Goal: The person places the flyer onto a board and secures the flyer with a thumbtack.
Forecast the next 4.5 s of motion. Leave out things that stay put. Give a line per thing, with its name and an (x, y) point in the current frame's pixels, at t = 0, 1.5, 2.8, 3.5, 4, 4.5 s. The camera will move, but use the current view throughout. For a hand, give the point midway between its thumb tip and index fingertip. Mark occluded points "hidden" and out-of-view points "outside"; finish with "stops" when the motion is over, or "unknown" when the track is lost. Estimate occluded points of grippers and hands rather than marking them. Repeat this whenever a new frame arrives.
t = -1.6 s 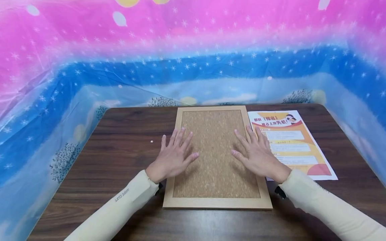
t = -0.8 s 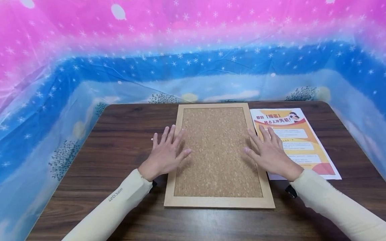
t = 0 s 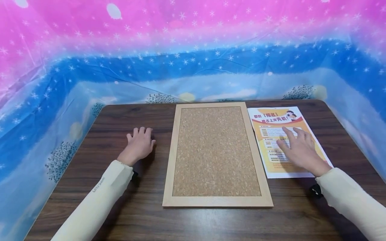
orange and white flyer: (288, 139) (286, 139) (292, 138) (280, 130) (241, 147) (225, 147)
right hand: (272, 133) (297, 141) (316, 132) (304, 118) (259, 139) (241, 145)

